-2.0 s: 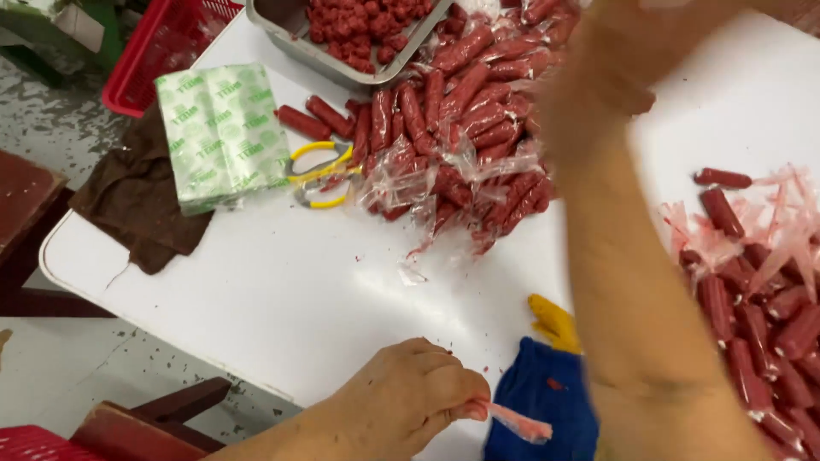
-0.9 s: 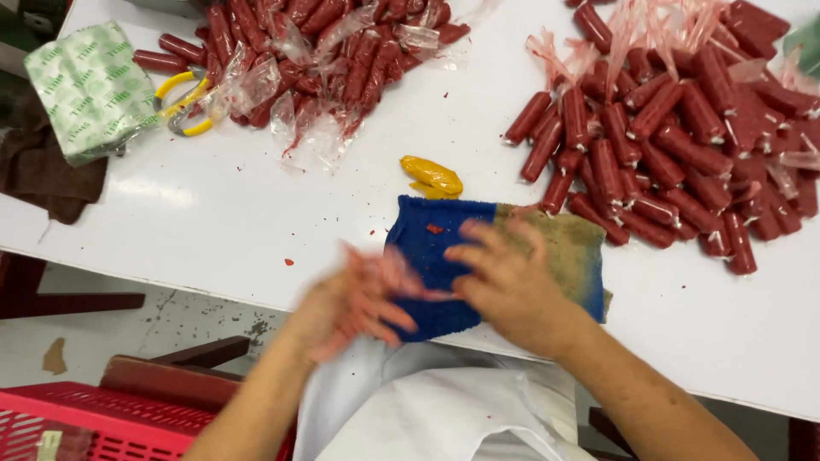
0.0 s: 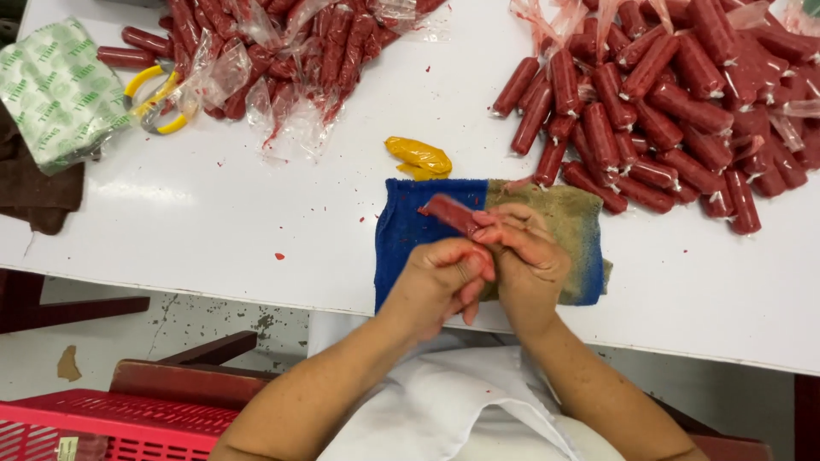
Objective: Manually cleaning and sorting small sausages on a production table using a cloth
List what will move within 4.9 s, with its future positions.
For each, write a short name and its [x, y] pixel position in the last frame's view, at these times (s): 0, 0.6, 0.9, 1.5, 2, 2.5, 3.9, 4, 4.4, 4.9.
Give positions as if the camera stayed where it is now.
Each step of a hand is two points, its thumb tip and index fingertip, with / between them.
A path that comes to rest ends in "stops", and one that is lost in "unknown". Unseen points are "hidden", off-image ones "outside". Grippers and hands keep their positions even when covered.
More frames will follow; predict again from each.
red sausage in plastic casing: [452, 214] [480, 272] [478, 243] [614, 130] outside [786, 46] [786, 46] [786, 46] [786, 46] hidden
red sausage in plastic casing: hidden hidden hidden hidden hidden [484, 104] [434, 262] [427, 261] [337, 283] [286, 252]
left hand: [484, 258]/[492, 269] [496, 325]/[478, 275] [492, 287]/[486, 254] [483, 281]/[494, 282] outside [478, 89]/[494, 43] [453, 284]/[462, 213] [444, 274]/[452, 228] [351, 322]/[383, 248] [274, 258]/[281, 267]
right hand: [480, 236]/[478, 240] [494, 287]/[480, 289] [486, 252]/[483, 236] [461, 283]/[457, 256] outside/[772, 1] [516, 91]/[520, 43] [461, 247]/[462, 259] [452, 247]/[445, 260] [389, 248]/[395, 248] unknown

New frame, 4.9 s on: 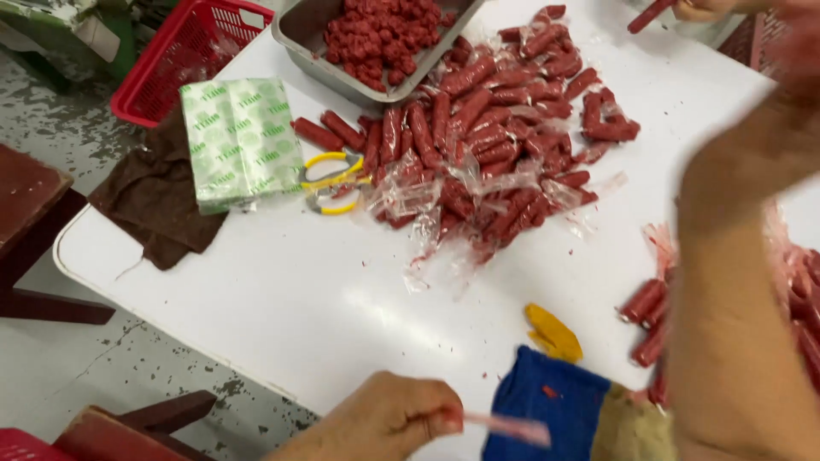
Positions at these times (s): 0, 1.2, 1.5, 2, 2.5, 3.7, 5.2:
red sausage in plastic casing: [468, 417] outside outside [635, 438] outside outside hidden
left hand: [459, 422]/[452, 429] outside/[582, 417] outside outside outside [579, 312]/[600, 282] outside/[627, 409]

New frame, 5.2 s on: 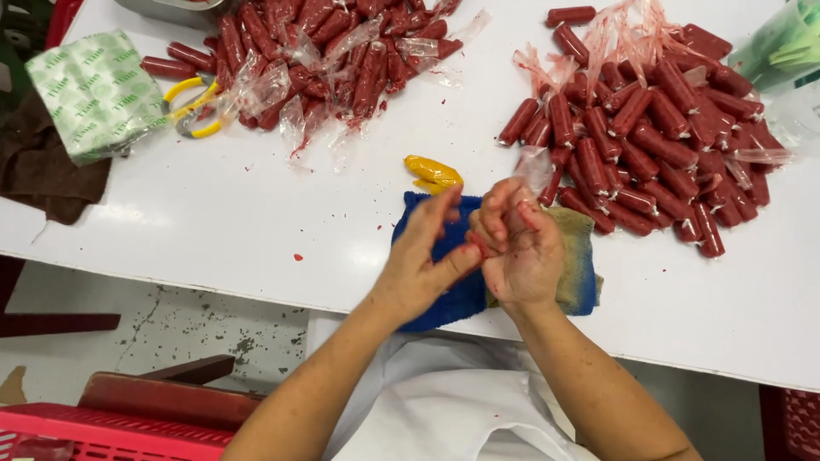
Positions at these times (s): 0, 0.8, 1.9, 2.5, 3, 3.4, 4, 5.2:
red sausage in plastic casing: [510, 215] [470, 255] [331, 197] [283, 127] [464, 234] [495, 249] [482, 201] hidden
left hand: [482, 251]/[465, 191] [485, 263]/[464, 268] [317, 207]/[343, 198] [270, 126]/[273, 113] [418, 241]/[432, 227] [457, 320]/[463, 326] [489, 255]/[492, 266] [518, 240]/[512, 249]
right hand: [528, 192]/[499, 203] [516, 255]/[485, 228] outside/[433, 6] [292, 141]/[273, 135] [478, 239]/[479, 242] [489, 305]/[470, 303] [520, 229]/[497, 238] [488, 263]/[489, 261]

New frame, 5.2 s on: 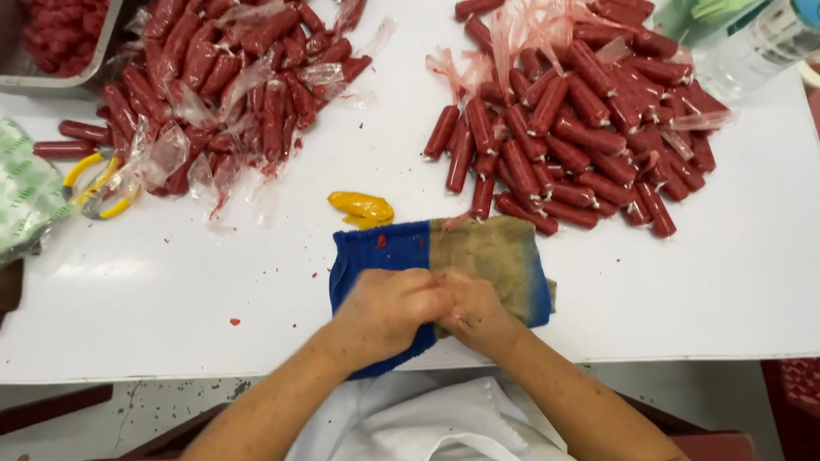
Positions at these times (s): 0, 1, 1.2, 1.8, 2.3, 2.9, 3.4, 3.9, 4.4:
red sausage in plastic casing: hidden outside outside [341, 23] [380, 304] [395, 301] [372, 389] [444, 394] [424, 378]
left hand: [432, 281]/[435, 286] [364, 26]/[343, 1] [352, 39]/[351, 17] [327, 72]/[328, 79] [395, 188]/[400, 194] [386, 355]/[404, 366] [412, 372]/[412, 345] [356, 293]/[370, 301] [417, 423]/[388, 413]
right hand: [417, 301]/[423, 296] [496, 291]/[478, 261] [486, 292]/[465, 261] [431, 213]/[420, 169] [418, 264]/[415, 276] [385, 363]/[395, 359] [428, 347]/[430, 354] [449, 335]/[443, 347] [443, 349]/[455, 351]

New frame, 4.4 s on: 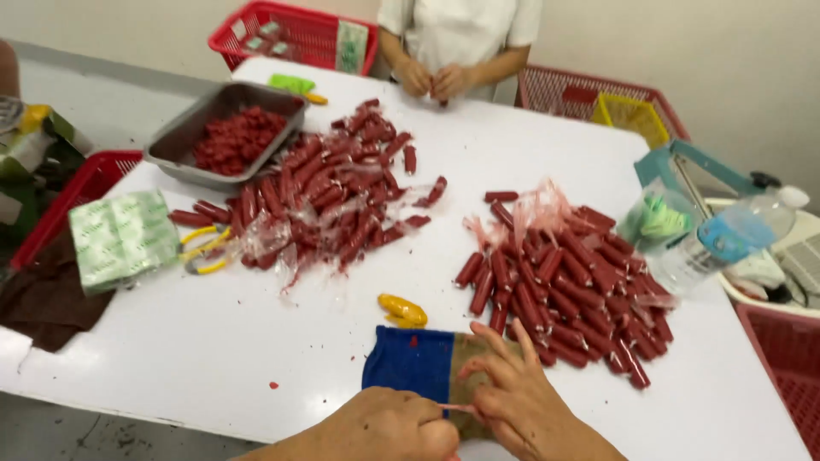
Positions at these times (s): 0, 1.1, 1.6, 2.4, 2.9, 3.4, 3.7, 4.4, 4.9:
red sausage in plastic casing: [466, 408] [416, 377] [425, 409] [428, 384] [422, 390] [437, 397] [435, 399] [435, 394] [430, 394]
left hand: [449, 460]/[425, 449] [389, 441]/[390, 443] [441, 430]/[439, 442] [433, 421]/[439, 358] [430, 408]/[423, 390] [428, 401]/[430, 378] [426, 406]/[424, 387] [427, 397]/[420, 391] [394, 375]/[417, 345]
right hand: [473, 403]/[479, 411] [425, 433]/[412, 432] [465, 398]/[466, 394] [445, 400]/[438, 397] [435, 412]/[427, 389] [423, 408]/[454, 361] [421, 409]/[448, 355] [420, 407]/[431, 359] [424, 397]/[414, 388]

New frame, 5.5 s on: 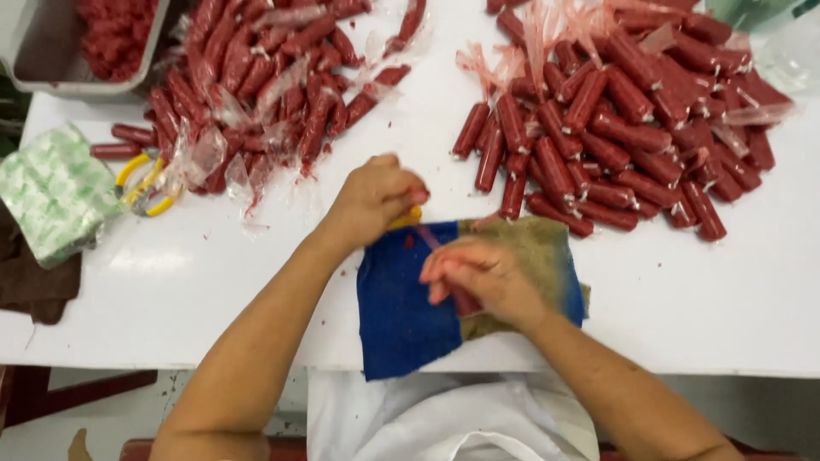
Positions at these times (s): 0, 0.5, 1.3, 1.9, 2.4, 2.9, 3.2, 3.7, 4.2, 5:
red sausage in plastic casing: [375, 92] [404, 91] [412, 310] [327, 345] [281, 360] [223, 301] [190, 215] [346, 265] [429, 294] [417, 286]
left hand: [424, 190]/[421, 185] [405, 100]/[388, 97] [404, 301]/[409, 313] [330, 312]/[386, 325] [301, 396]/[328, 352] [242, 307]/[258, 302] [213, 223]/[207, 213] [326, 267]/[340, 263] [413, 374]/[419, 379] [437, 305]/[446, 324]
right hand: [445, 258]/[435, 271] [528, 219]/[521, 168] [473, 314]/[442, 261] [404, 281]/[405, 307] [388, 278]/[361, 236] unknown

